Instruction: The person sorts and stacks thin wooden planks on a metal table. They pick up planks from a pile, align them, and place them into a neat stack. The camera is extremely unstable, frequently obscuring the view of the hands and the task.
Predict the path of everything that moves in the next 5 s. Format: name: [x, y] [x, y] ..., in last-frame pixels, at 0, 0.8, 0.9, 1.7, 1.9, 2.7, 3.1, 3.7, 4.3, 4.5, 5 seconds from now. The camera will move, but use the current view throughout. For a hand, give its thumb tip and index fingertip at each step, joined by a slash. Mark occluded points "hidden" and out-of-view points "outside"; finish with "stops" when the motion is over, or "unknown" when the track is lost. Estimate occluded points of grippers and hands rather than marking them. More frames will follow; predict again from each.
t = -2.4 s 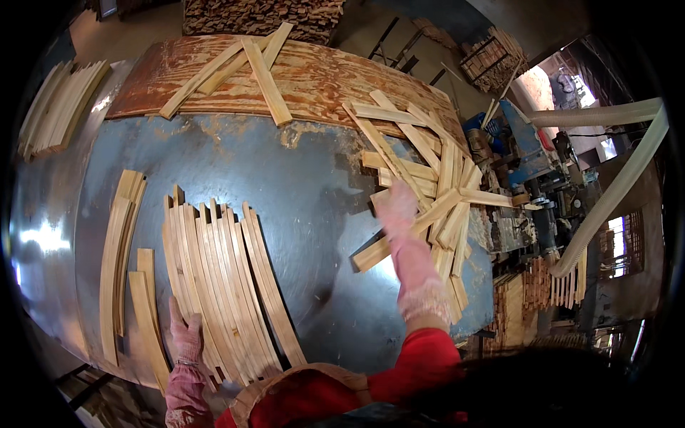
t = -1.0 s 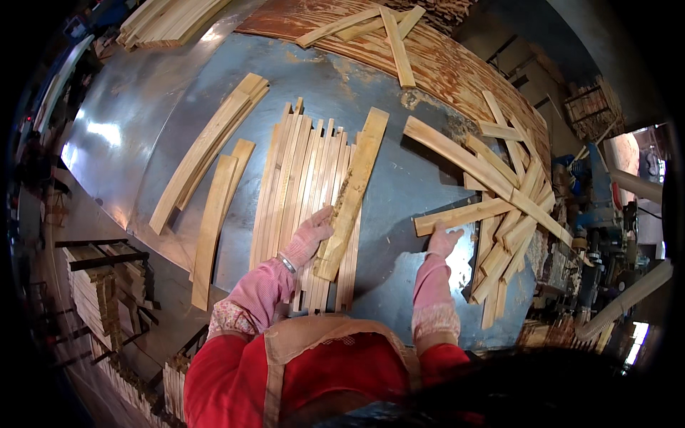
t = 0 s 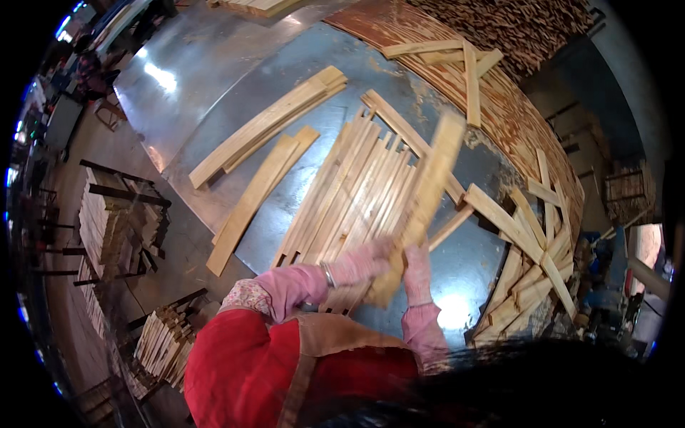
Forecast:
large bundle of aligned planks: [348, 203] [348, 203] [348, 203] [348, 203] [348, 203] [348, 203] [354, 221] [343, 232] stops
bark-edged plank: [420, 203] [255, 176] [251, 188] [251, 188] [251, 188] [251, 188] [251, 188] [251, 188] [251, 188] [251, 188] hidden
pale wooden plank: [409, 137] [409, 137] [409, 137] [409, 137] [412, 139] [424, 184] [398, 242] hidden hidden hidden hidden
tan wooden plank: [444, 232] [423, 252] [423, 252] hidden hidden hidden hidden hidden hidden hidden hidden
wide pale plank: hidden [497, 224] [485, 223] [423, 196] [347, 143] [302, 193] [315, 194] hidden hidden hidden hidden
yellowish wooden plank: hidden hidden hidden hidden hidden hidden hidden hidden [378, 224] [328, 130] [258, 172]
pale wooden plank: hidden hidden hidden hidden hidden hidden hidden [495, 218] [495, 218] [448, 180] [459, 178]
left hand: [383, 260]/[388, 232] [246, 215]/[230, 189] [270, 207]/[257, 177] [403, 248]/[402, 233] [323, 214]/[315, 196] [305, 200]/[296, 183] [316, 190]/[308, 175] [309, 221]/[297, 199] [356, 208]/[356, 197] [275, 200]/[257, 162] [249, 226]/[227, 206]
right hand: [414, 244]/[410, 238] [469, 255]/[495, 255] [460, 258]/[479, 256] [430, 216]/[435, 209] [438, 184]/[453, 170] [414, 244]/[433, 222] [386, 240]/[405, 234] [400, 194]/[411, 179] [452, 207]/[453, 210] [449, 207]/[458, 187] [457, 210]/[465, 208]

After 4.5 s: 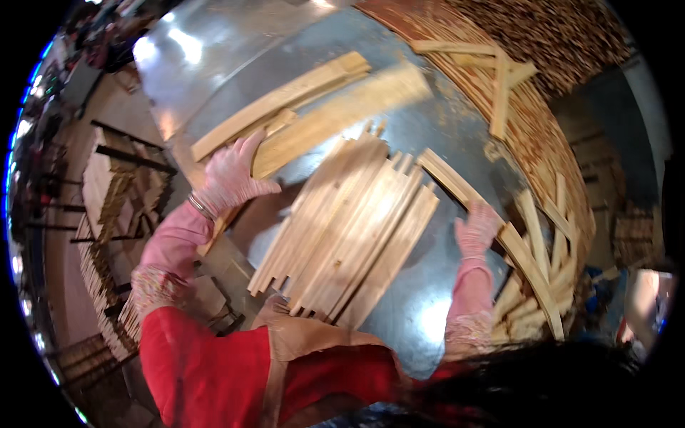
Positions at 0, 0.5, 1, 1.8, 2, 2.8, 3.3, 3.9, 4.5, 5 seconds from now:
large bundle of aligned planks: [345, 230] [345, 230] [347, 235] [407, 180] [368, 263] [337, 230] stops
small bunch of yellowish planks: [279, 160] [279, 160] [279, 160] [279, 160] [279, 160] [288, 153] [279, 179] [283, 164] [271, 157] [265, 162]
yellowish wooden plank: [337, 118] [262, 153] [236, 174] [236, 174] [236, 174] [265, 155] [269, 171] hidden hidden hidden
pale wooden plank: [462, 193] [474, 192] [408, 244] hidden hidden hidden hidden hidden hidden hidden
orange-edged plank: hidden hidden hidden hidden hidden [318, 216] [318, 216] [317, 210] [264, 163] [271, 174]
left hand: [273, 185]/[261, 142] [247, 206]/[228, 182] [326, 203]/[320, 181] [329, 167]/[332, 80] [302, 217]/[291, 154] [254, 203]/[246, 180] [253, 225]/[244, 195] [242, 216]/[244, 184] [228, 209]/[229, 173] [227, 214]/[225, 179]
right hand: [458, 220]/[472, 202] [466, 225]/[475, 225] [402, 235]/[418, 231] [470, 234]/[496, 220] [412, 267]/[436, 255] [368, 285]/[378, 273] [369, 170]/[384, 156] [372, 157]/[387, 139] [265, 176]/[268, 167] [240, 199]/[242, 198]

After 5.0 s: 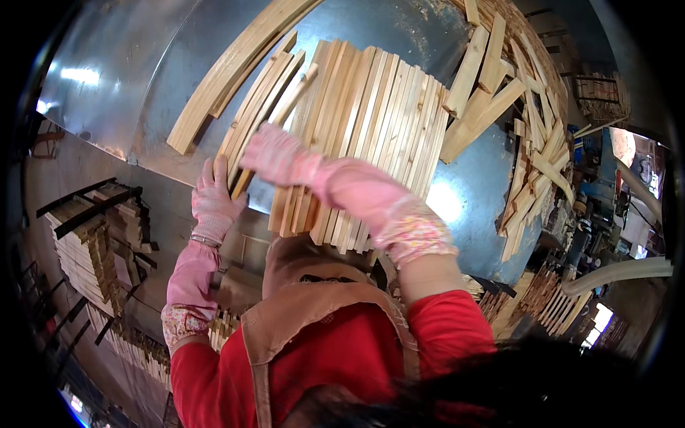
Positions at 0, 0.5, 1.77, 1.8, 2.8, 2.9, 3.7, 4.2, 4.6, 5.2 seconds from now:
large bundle of aligned planks: [362, 139] [362, 139] [362, 139] [362, 139] [362, 139] [362, 139] [361, 140] [355, 144] [281, 76] [281, 76]
bunch of long planks: [233, 62] [233, 62] [233, 62] [233, 62] [233, 62] [233, 62] [233, 62] [233, 62] [233, 62] [270, 27]
small bunch of yellowish planks: [257, 112] [243, 137] [243, 137] [243, 137] [243, 137] [243, 137] [254, 121] [258, 120] [366, 121] [285, 93]
orange-edged plank: [278, 120] [250, 148] hidden hidden hidden hidden hidden hidden hidden hidden
tan wooden plank: hidden [417, 167] [459, 58] [441, 53] [306, 145] [306, 145] [306, 145] hidden hidden hidden
reddish wooden plank: hidden hidden hidden hidden [427, 163] [453, 161] [420, 164] hidden hidden hidden
left hand: [242, 193]/[221, 155] [287, 204]/[275, 173] [320, 189]/[294, 160] [319, 184]/[292, 154] [300, 191]/[298, 167] [381, 188]/[401, 176] [262, 181]/[218, 150] [264, 193]/[224, 155] [369, 201]/[338, 153] [245, 78]/[227, 72]
right hand: [258, 166]/[260, 163] [400, 82]/[406, 63] [401, 121]/[408, 79] [406, 119]/[407, 72] [453, 86]/[459, 79] [479, 93]/[484, 81] [419, 169]/[417, 166] [400, 162]/[408, 158] [388, 161]/[405, 152] [387, 169]/[422, 146]

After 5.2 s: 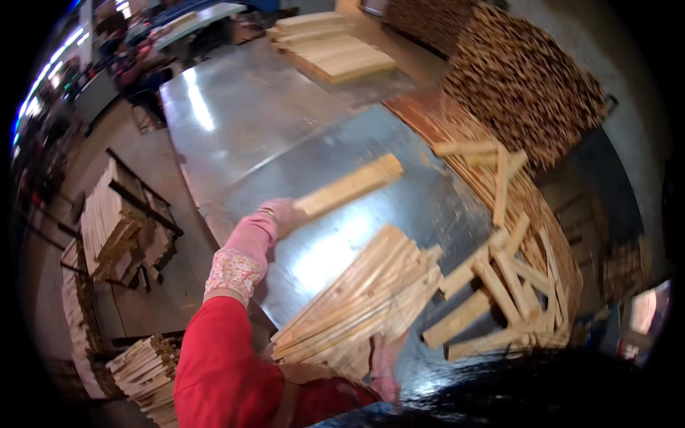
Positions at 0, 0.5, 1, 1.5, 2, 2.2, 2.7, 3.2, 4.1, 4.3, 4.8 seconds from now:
large bundle of aligned planks: [359, 294] [359, 294] [359, 294] [359, 294] [359, 294] [359, 294] [316, 233] [260, 205] [265, 200] stops
bunch of long planks: [337, 193] [324, 181] [309, 157] [344, 89] [341, 85] [336, 81] [341, 85] stops
small bunch of yellowish planks: [359, 310] [359, 310] [359, 310] [359, 310] [359, 310] [359, 310] [310, 229] [258, 196] [255, 187] stops
pale wooden plank: hidden hidden hidden hidden hidden hidden hidden [455, 242] [438, 230] [444, 239] [402, 254]
yellowish wooden plank: hidden hidden hidden hidden hidden hidden hidden hidden [456, 249] [450, 268] [379, 271]
knotty tan plank: hidden hidden hidden hidden hidden hidden hidden [452, 298] [452, 298] [452, 298] [435, 324]
left hand: [305, 221]/[295, 209] [304, 208]/[299, 197] [285, 180]/[288, 173] [320, 102]/[323, 91] [320, 89]/[321, 84] [307, 87]/[305, 83] [284, 200]/[287, 184] [238, 177]/[245, 168] [378, 233]/[381, 214] [383, 256]/[382, 244] [357, 295]/[357, 287]
right hand: [374, 333]/[411, 326] [322, 258]/[350, 255] [316, 245]/[346, 250] [326, 232]/[346, 238] [332, 234]/[349, 243] [331, 235]/[348, 243] [320, 238]/[339, 246] [274, 234]/[301, 232] [439, 293]/[462, 280] [425, 308]/[451, 300] [442, 332]/[455, 339]

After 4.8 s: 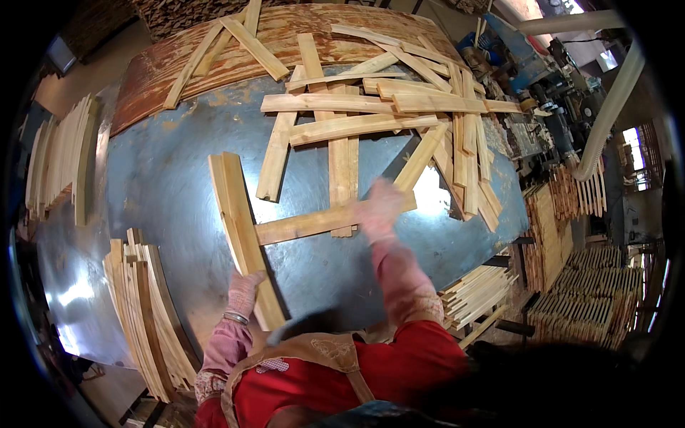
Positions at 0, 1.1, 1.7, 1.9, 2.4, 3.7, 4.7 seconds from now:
knotty tan plank: [332, 219] [323, 207] hidden hidden hidden hidden hidden
long yellowish plank: hidden [191, 284] [178, 298] [178, 291] [224, 220] [256, 232] [176, 241]
pale wooden plank: hidden hidden hidden [305, 152] [346, 132] [285, 230] hidden
left hand: [261, 273]/[255, 265] [209, 320]/[206, 319] [201, 337]/[195, 326] [226, 347]/[199, 332] [254, 261]/[245, 251] [264, 260]/[285, 252] [202, 299]/[207, 276]
right hand: [352, 206]/[371, 194] [334, 212]/[330, 186] [195, 309]/[191, 303] [215, 315]/[216, 302] [343, 139]/[342, 114] [269, 211]/[284, 186] [218, 292]/[222, 279]

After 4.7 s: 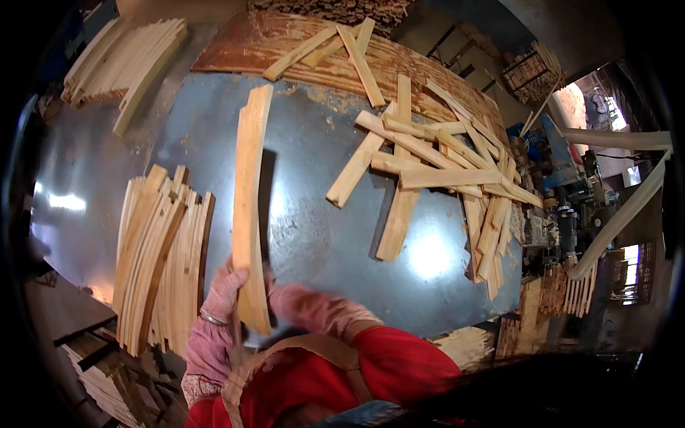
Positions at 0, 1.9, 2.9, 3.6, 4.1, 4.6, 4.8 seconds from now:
long yellowish plank: [250, 203] [228, 89] [228, 89] hidden hidden hidden hidden
knotty yellowish plank: hidden [305, 211] [299, 224] [235, 85] stops
long tan plank: hidden [376, 105] [376, 105] [376, 105] [376, 105] [382, 106] [359, 115]
tan wooden plank: hidden hidden hidden hidden [422, 132] [416, 129] [393, 142]
left hand: [247, 270]/[251, 250] [299, 235]/[291, 231] [284, 230]/[305, 242] [223, 126]/[207, 110] [318, 152]/[311, 134] [362, 168]/[356, 142] [321, 170]/[325, 153]
right hand: [237, 271]/[244, 260] [393, 212]/[404, 215] [407, 195]/[419, 182] [247, 267]/[243, 245] [379, 186]/[392, 185] [379, 143]/[381, 147] [366, 185]/[367, 180]

